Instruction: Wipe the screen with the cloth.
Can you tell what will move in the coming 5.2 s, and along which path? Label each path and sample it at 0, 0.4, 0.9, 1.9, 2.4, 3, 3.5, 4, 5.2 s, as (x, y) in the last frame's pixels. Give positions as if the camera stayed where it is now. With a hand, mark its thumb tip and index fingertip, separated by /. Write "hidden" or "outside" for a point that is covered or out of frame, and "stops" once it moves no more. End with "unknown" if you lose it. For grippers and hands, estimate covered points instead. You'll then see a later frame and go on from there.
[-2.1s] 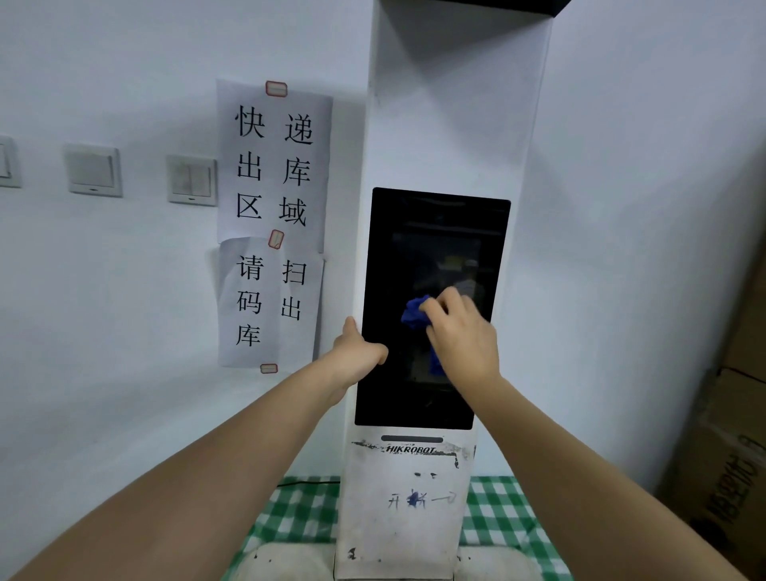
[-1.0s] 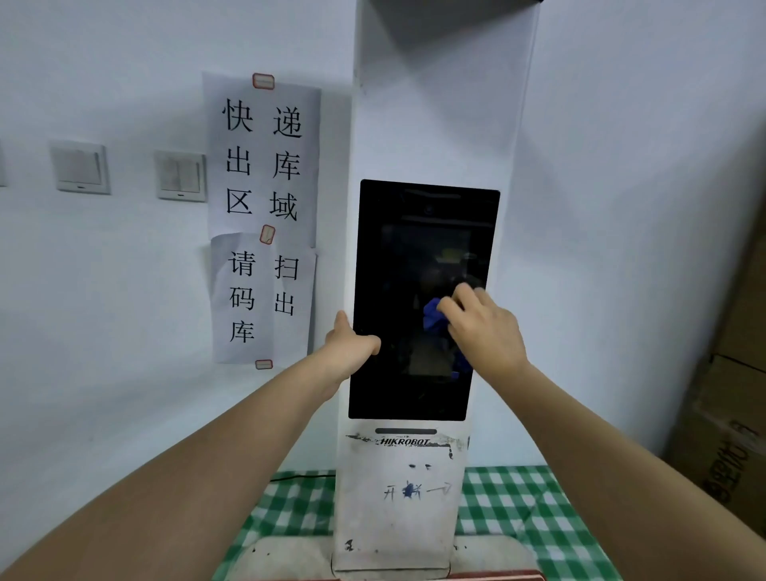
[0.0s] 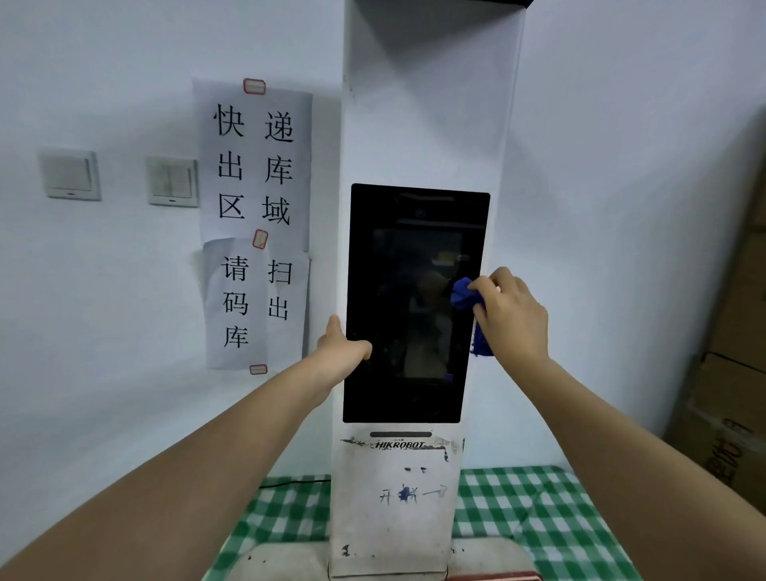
blue cloth: (468, 298) (469, 317) (479, 298) (443, 325) (428, 294) (397, 314) (377, 316) (365, 319) (355, 339)
left hand: (362, 353)/(333, 313) (365, 351)/(333, 312) (369, 353)/(338, 316) (366, 353)/(334, 311) (363, 356)/(333, 311) (362, 365)/(334, 316) (361, 368)/(334, 314) (362, 377)/(336, 321) (355, 412)/(339, 351)
right hand: (490, 306)/(483, 292) (495, 329)/(486, 314) (490, 302)/(488, 287) (471, 350)/(462, 331) (445, 311)/(444, 296) (416, 335)/(414, 316) (395, 335)/(394, 316) (384, 340)/(381, 320) (377, 355)/(370, 337)

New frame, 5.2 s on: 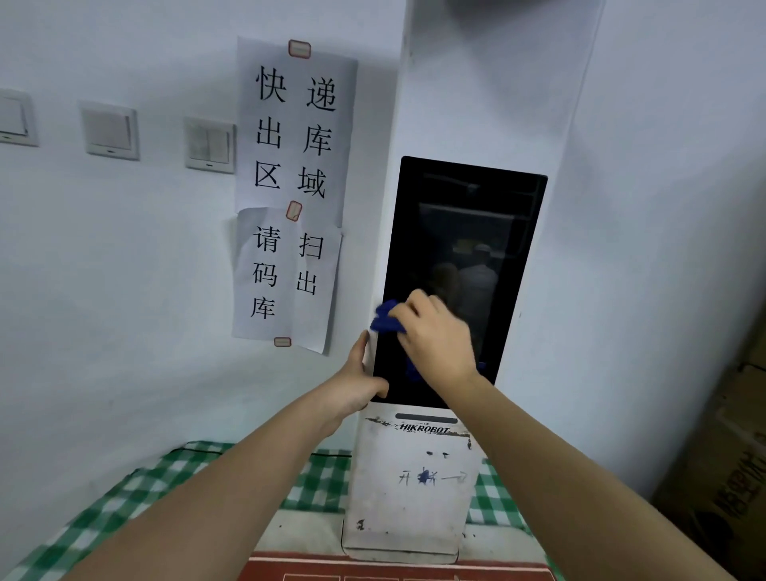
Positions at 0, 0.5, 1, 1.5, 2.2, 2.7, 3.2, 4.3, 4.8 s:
blue cloth: (388, 319) (379, 332) (370, 344) (371, 354) (370, 362) (393, 359) (397, 357) (440, 308) (456, 310)
left hand: (385, 392)/(370, 330) (386, 393)/(374, 352) (386, 392)/(378, 353) (384, 396)/(384, 369) (379, 401)/(379, 379) (393, 382)/(364, 324) stops
right hand: (409, 336)/(404, 317) (405, 348)/(397, 329) (402, 372)/(389, 346) (407, 401)/(390, 363) (398, 388)/(387, 362) (424, 384)/(410, 363) (429, 384)/(415, 361) (462, 326)/(457, 306) (477, 327)/(473, 310)

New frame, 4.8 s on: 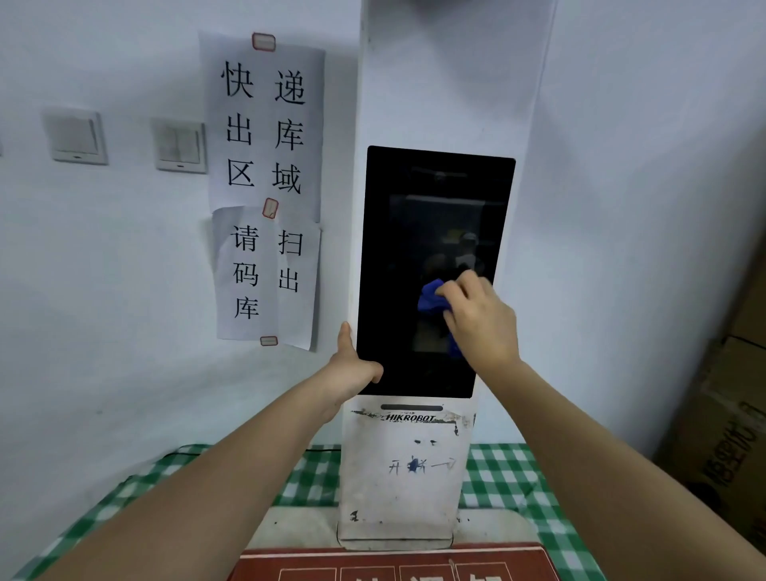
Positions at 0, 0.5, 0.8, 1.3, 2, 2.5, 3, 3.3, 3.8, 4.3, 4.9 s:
blue cloth: (434, 300) (448, 295) (440, 339) (445, 353) (486, 297) (487, 299) (485, 318) (462, 355) (468, 351) (466, 346) (433, 352)
right hand: (456, 315)/(451, 299) (472, 308)/(466, 295) (469, 369)/(458, 341) (478, 366)/(465, 353) (503, 301)/(498, 287) (502, 303)/(499, 286) (497, 325)/(497, 306) (481, 363)/(474, 351) (479, 357)/(477, 342) (470, 353)/(473, 339) (438, 359)/(441, 346)

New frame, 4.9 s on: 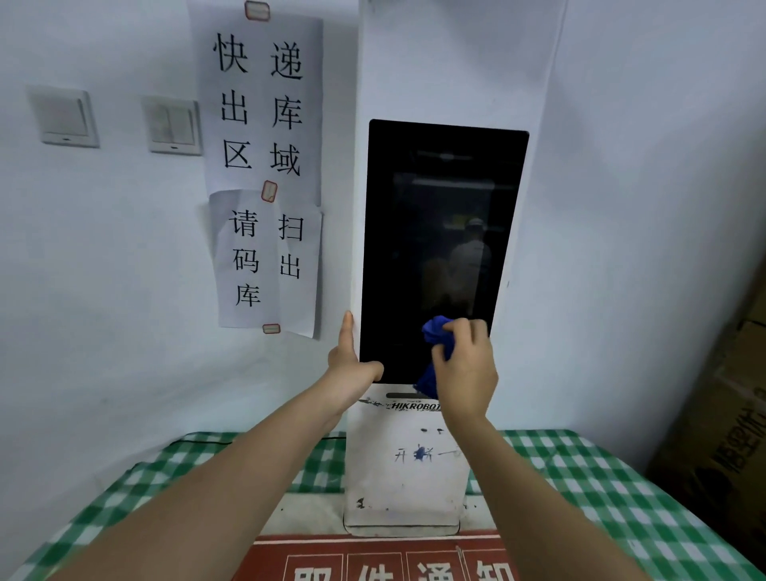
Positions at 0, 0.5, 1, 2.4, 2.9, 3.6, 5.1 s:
blue cloth: (437, 339) (419, 337) (403, 342) (386, 335) (363, 344) (354, 370) (376, 395)
left hand: (377, 371)/(349, 308) (374, 376)/(348, 316) (379, 376)/(347, 318) (362, 384)/(344, 324) (358, 398)/(349, 350) (354, 399)/(352, 351) (361, 400)/(347, 355)
right hand: (441, 347)/(445, 333) (422, 347)/(428, 332) (406, 356)/(413, 339) (397, 349)/(397, 328) (384, 354)/(375, 332) (382, 400)/(368, 368) (405, 413)/(388, 389)

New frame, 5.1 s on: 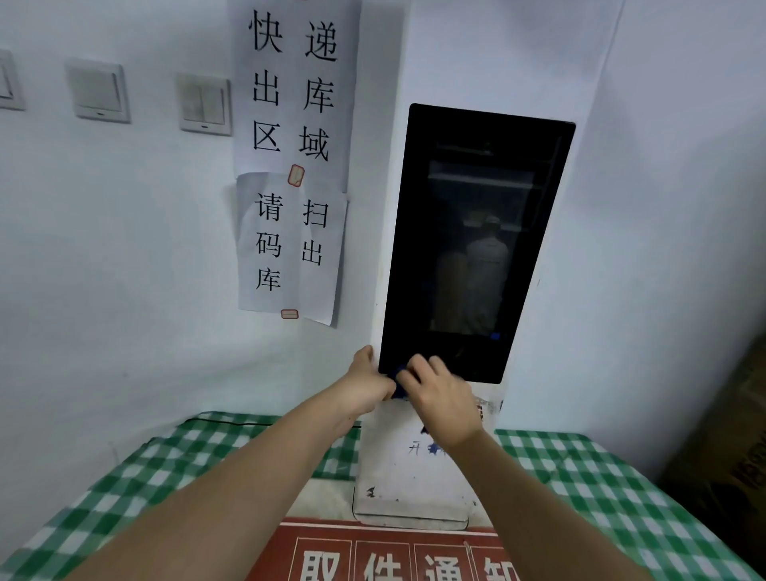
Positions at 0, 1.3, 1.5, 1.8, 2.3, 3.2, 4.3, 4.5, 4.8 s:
blue cloth: (400, 388) (421, 346) (418, 352) (416, 347) (437, 349) (417, 376) (438, 380) (459, 340) (452, 379)
left hand: (387, 392)/(373, 346) (397, 389)/(394, 355) (399, 392)/(373, 345) (396, 392)/(395, 357) (392, 393)/(372, 345) (401, 393)/(373, 347) (404, 388)/(370, 349) (409, 386)/(375, 355) (406, 388)/(376, 357)
right hand: (428, 408)/(413, 383) (444, 362)/(438, 345) (441, 367)/(433, 350) (435, 363)/(428, 340) (449, 365)/(447, 343) (437, 404)/(434, 374) (475, 398)/(454, 376) (481, 350)/(475, 335) (480, 395)/(468, 375)

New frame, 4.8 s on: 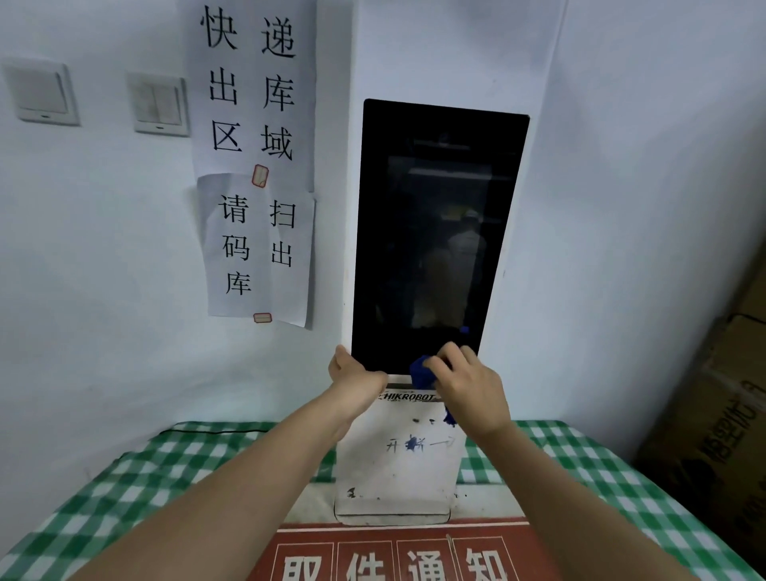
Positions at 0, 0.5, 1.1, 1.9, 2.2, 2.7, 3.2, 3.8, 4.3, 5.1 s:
blue cloth: (423, 374) (431, 373) (443, 352) (465, 343) (465, 345) (469, 362) (466, 373) (465, 369) (452, 367) (415, 368)
left hand: (376, 385)/(346, 357) (377, 386)/(346, 357) (386, 363)/(335, 333) (406, 358)/(348, 324) (404, 355)/(343, 324) (406, 359)/(347, 326) (422, 363)/(361, 331) (415, 361)/(354, 330) (399, 359)/(340, 334) (395, 363)/(340, 329)
right hand: (450, 388)/(437, 368) (458, 386)/(447, 368) (471, 368)/(461, 348) (488, 359)/(480, 342) (491, 359)/(482, 344) (495, 379)/(486, 361) (498, 397)/(485, 376) (490, 384)/(483, 368) (471, 384)/(467, 365) (441, 385)/(431, 368)

